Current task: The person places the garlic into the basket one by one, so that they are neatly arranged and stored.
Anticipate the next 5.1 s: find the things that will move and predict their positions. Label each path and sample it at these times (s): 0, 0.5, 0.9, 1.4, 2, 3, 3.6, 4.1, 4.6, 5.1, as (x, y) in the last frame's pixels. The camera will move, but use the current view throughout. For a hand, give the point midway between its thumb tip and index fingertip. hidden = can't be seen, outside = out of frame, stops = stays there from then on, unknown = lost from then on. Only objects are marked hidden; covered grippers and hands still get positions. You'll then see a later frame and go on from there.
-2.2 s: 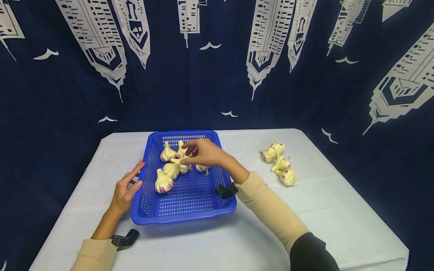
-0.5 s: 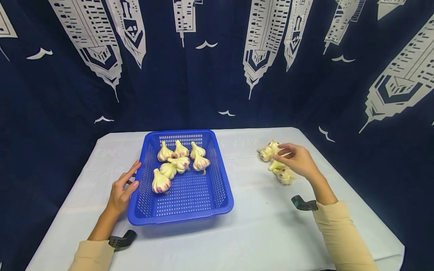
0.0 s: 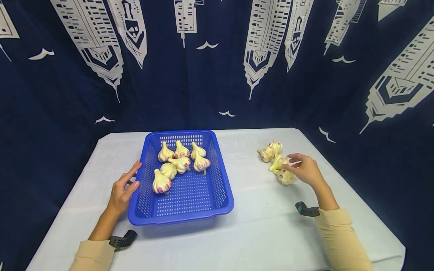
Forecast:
garlic bulb: (286, 177) (286, 177) (285, 176) (287, 175) (281, 168) (264, 163) (253, 155) (239, 151) (222, 148) (205, 149)
right hand: (290, 162) (288, 171) (288, 173) (290, 173) (286, 169) (269, 162) (257, 157) (244, 155) (229, 153) (211, 154)

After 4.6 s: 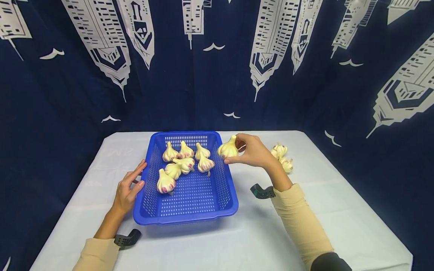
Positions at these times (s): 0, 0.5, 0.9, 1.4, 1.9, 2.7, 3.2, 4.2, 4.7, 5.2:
garlic bulb: (228, 150) (211, 150) (200, 151) (193, 152) (181, 159) (182, 177) (183, 179) stops
right hand: (234, 155) (216, 155) (205, 155) (200, 156) (190, 163) (192, 179) (190, 178) (190, 164) (202, 154) (223, 152)

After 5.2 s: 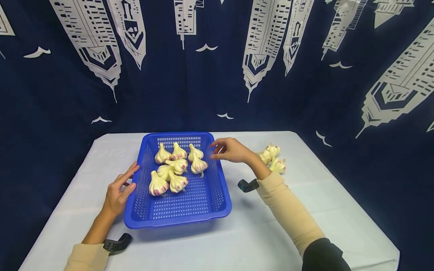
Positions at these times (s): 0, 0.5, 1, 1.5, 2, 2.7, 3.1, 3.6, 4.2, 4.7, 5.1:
garlic bulb: (277, 166) (277, 166) (277, 166) (277, 166) (277, 166) (281, 166) (281, 165) (281, 164) (275, 156) (267, 154) (258, 153)
right hand: (216, 153) (230, 159) (252, 156) (271, 154) (281, 160) (285, 167) (287, 166) (286, 165) (278, 155) (269, 153) (260, 155)

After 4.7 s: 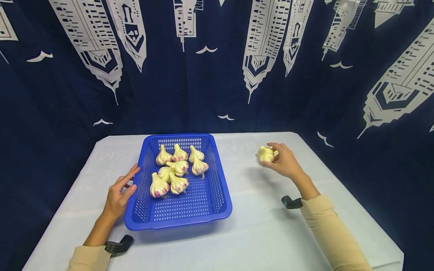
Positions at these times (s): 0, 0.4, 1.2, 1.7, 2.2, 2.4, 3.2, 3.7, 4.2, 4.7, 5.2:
garlic bulb: (267, 155) (257, 154) (244, 150) (234, 150) (223, 149) (219, 150) (192, 152) (183, 160) (187, 167) (191, 171) (192, 176)
right hand: (269, 154) (261, 156) (249, 152) (239, 152) (228, 151) (224, 152) (197, 154) (190, 166) (195, 171) (198, 175) (198, 178)

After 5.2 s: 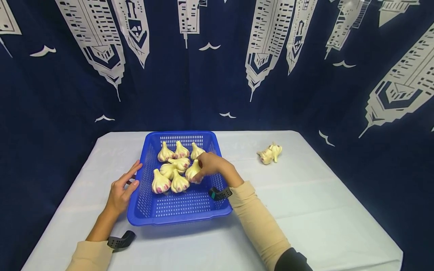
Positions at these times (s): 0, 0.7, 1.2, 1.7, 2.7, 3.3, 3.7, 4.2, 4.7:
right hand: (200, 176) (201, 175) (206, 174) (198, 168) (237, 141) (261, 136) (269, 143) (270, 152) (270, 154)

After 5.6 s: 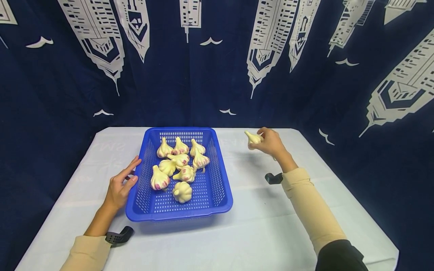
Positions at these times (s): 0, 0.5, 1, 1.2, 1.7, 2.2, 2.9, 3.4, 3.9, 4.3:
garlic bulb: (255, 140) (245, 137) (232, 138) (226, 140) (208, 152) (180, 168) (162, 186) (158, 197) (161, 202) (161, 202)
right hand: (259, 140) (248, 137) (236, 138) (231, 139) (214, 152) (187, 169) (168, 185) (164, 197) (167, 195) (169, 178)

